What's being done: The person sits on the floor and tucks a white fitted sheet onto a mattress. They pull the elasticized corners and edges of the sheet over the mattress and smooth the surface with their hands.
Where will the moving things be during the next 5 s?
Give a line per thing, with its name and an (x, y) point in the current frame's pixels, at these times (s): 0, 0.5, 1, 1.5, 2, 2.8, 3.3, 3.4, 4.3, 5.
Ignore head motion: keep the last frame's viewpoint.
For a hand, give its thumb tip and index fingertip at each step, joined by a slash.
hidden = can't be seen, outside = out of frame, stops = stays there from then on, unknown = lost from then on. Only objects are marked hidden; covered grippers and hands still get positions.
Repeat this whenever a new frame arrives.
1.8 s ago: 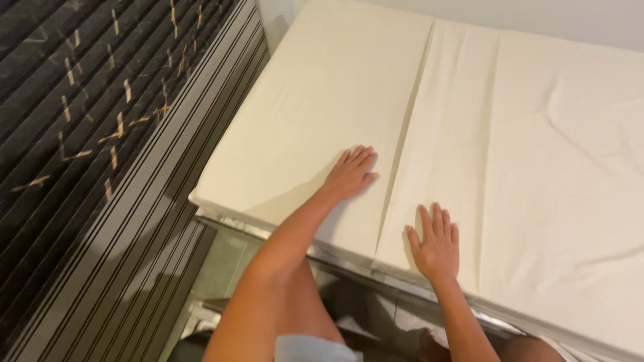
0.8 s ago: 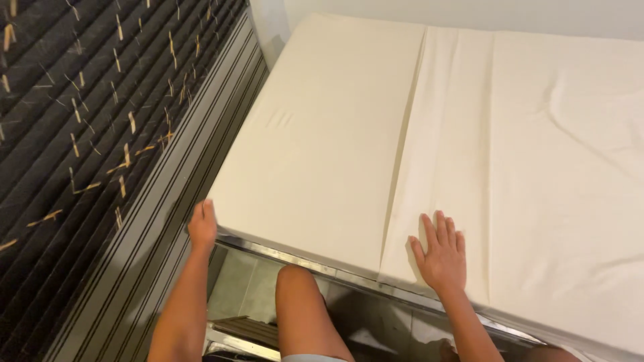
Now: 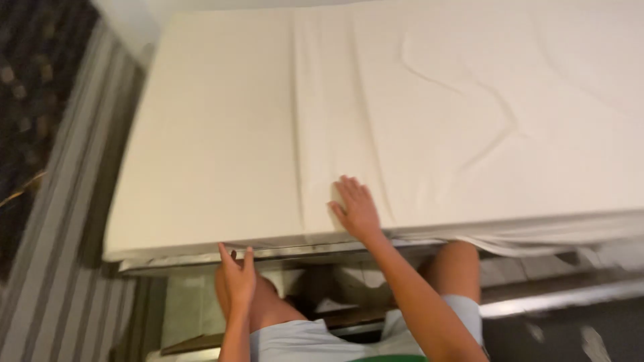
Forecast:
white bed sheet: (453, 116) (453, 116) (453, 116) (453, 116) (453, 116) (453, 116) (462, 98) (455, 85) (465, 100) (455, 97)
left hand: (249, 252)/(220, 244) (319, 288)/(308, 263) (379, 230)/(378, 199) (412, 202)/(416, 170) (423, 181)/(414, 165) (420, 181)/(424, 166) (412, 195)/(426, 162) (415, 196)/(425, 157) (433, 225)/(426, 208) (418, 223)/(408, 219)
right hand: (330, 203)/(337, 181) (438, 271)/(434, 257) (526, 308)/(540, 293) (553, 291)/(557, 273) (529, 277)/(532, 273) (551, 191)/(544, 201) (563, 177)/(563, 196) (569, 178)/(568, 190) (468, 229)/(460, 211) (439, 234)/(432, 206)

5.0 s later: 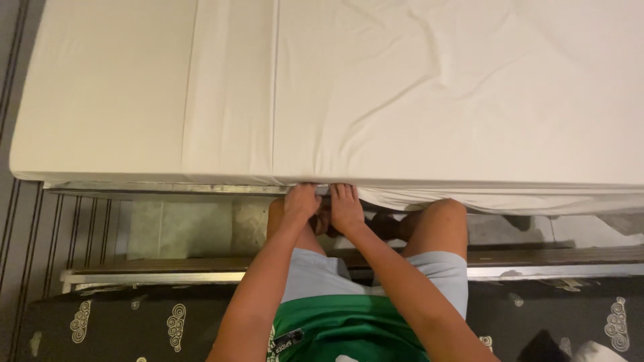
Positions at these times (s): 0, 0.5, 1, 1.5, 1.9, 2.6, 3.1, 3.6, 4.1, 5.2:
white bed sheet: (392, 70) (395, 69) (389, 72) (388, 53) (382, 63) (374, 83) (387, 88) (386, 82) (387, 82) (393, 66)
left hand: (316, 195)/(311, 190) (320, 205)/(322, 181) (327, 203)/(324, 184) (326, 211)/(323, 184) (318, 214)/(312, 189) (337, 208)/(339, 181) (344, 197)/(336, 193) (330, 209)/(328, 183) (334, 200)/(330, 179) (334, 213)/(325, 183)
right hand: (334, 208)/(333, 181) (378, 197)/(387, 201) (429, 184)/(430, 189) (468, 181)/(469, 184) (507, 191)/(506, 187) (364, 216)/(366, 190) (359, 203)/(364, 181) (352, 213)/(353, 186) (355, 201)/(355, 181) (348, 218)/(354, 185)

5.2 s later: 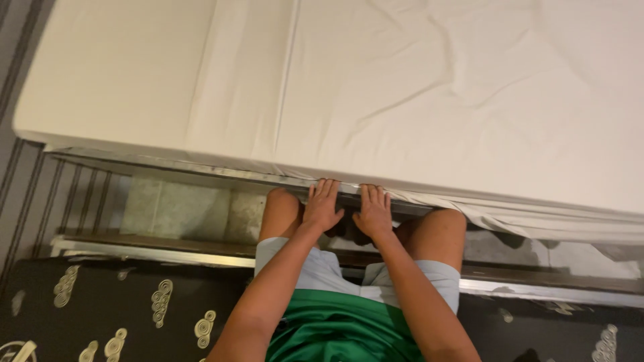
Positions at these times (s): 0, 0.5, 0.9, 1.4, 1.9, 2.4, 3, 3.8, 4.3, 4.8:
white bed sheet: (413, 75) (407, 76) (415, 81) (424, 79) (428, 77) (431, 80) (422, 86) (414, 91) (411, 88) (411, 81)
left hand: (343, 210)/(336, 179) (312, 194)/(307, 180) (327, 207)/(318, 185) (468, 336)/(491, 315) unknown
right hand: (355, 216)/(365, 185) (354, 216)/(365, 185) (356, 216)/(366, 186) (358, 214)/(369, 183) (363, 215)/(373, 184) (364, 213)/(375, 182) (364, 213)/(376, 182) (362, 215)/(374, 185) (355, 205)/(354, 182) (351, 218)/(350, 183)

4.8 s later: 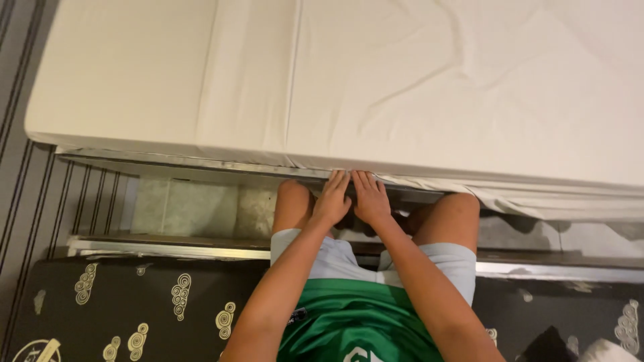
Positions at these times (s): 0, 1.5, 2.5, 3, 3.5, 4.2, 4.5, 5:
white bed sheet: (413, 65) (412, 52) (416, 52) (413, 57) (416, 59) stops
left hand: (347, 197)/(346, 173) (324, 193)/(311, 169) stops

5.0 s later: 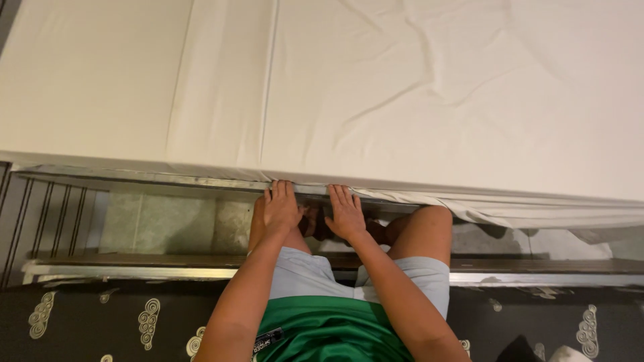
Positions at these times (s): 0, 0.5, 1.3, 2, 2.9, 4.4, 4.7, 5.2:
white bed sheet: (387, 75) (410, 64) (413, 71) (419, 69) (417, 58) (431, 64) (438, 62) (411, 73)
left hand: (302, 208)/(287, 183) (308, 206)/(296, 184) (353, 219)/(354, 202) (357, 216)/(357, 199) (374, 168)/(382, 165) (369, 185)/(385, 178) (369, 175)/(377, 172) (345, 191)/(367, 182)
right hand: (326, 220)/(331, 186) (330, 218)/(337, 193) (402, 209)/(403, 206) (411, 196)/(413, 190) (434, 177)/(425, 173) (454, 195)/(421, 179) (472, 198)/(424, 188) (480, 201)/(437, 191)

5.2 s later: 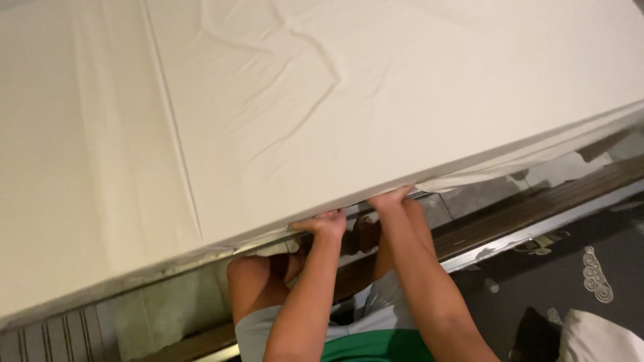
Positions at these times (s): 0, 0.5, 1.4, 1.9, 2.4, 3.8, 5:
white bed sheet: (302, 80) (286, 91) (294, 89) (288, 105) (291, 98) stops
left hand: (283, 219)/(309, 197) (266, 217)/(298, 207) (267, 242)/(257, 224) (289, 239)/(275, 222) (245, 260)/(236, 250) (251, 239)/(234, 236) (199, 250)/(172, 245)
right hand: (414, 183)/(379, 183) (349, 218)/(340, 213) (311, 239)/(306, 210) (335, 231)/(335, 201) (330, 229)/(333, 203) stops

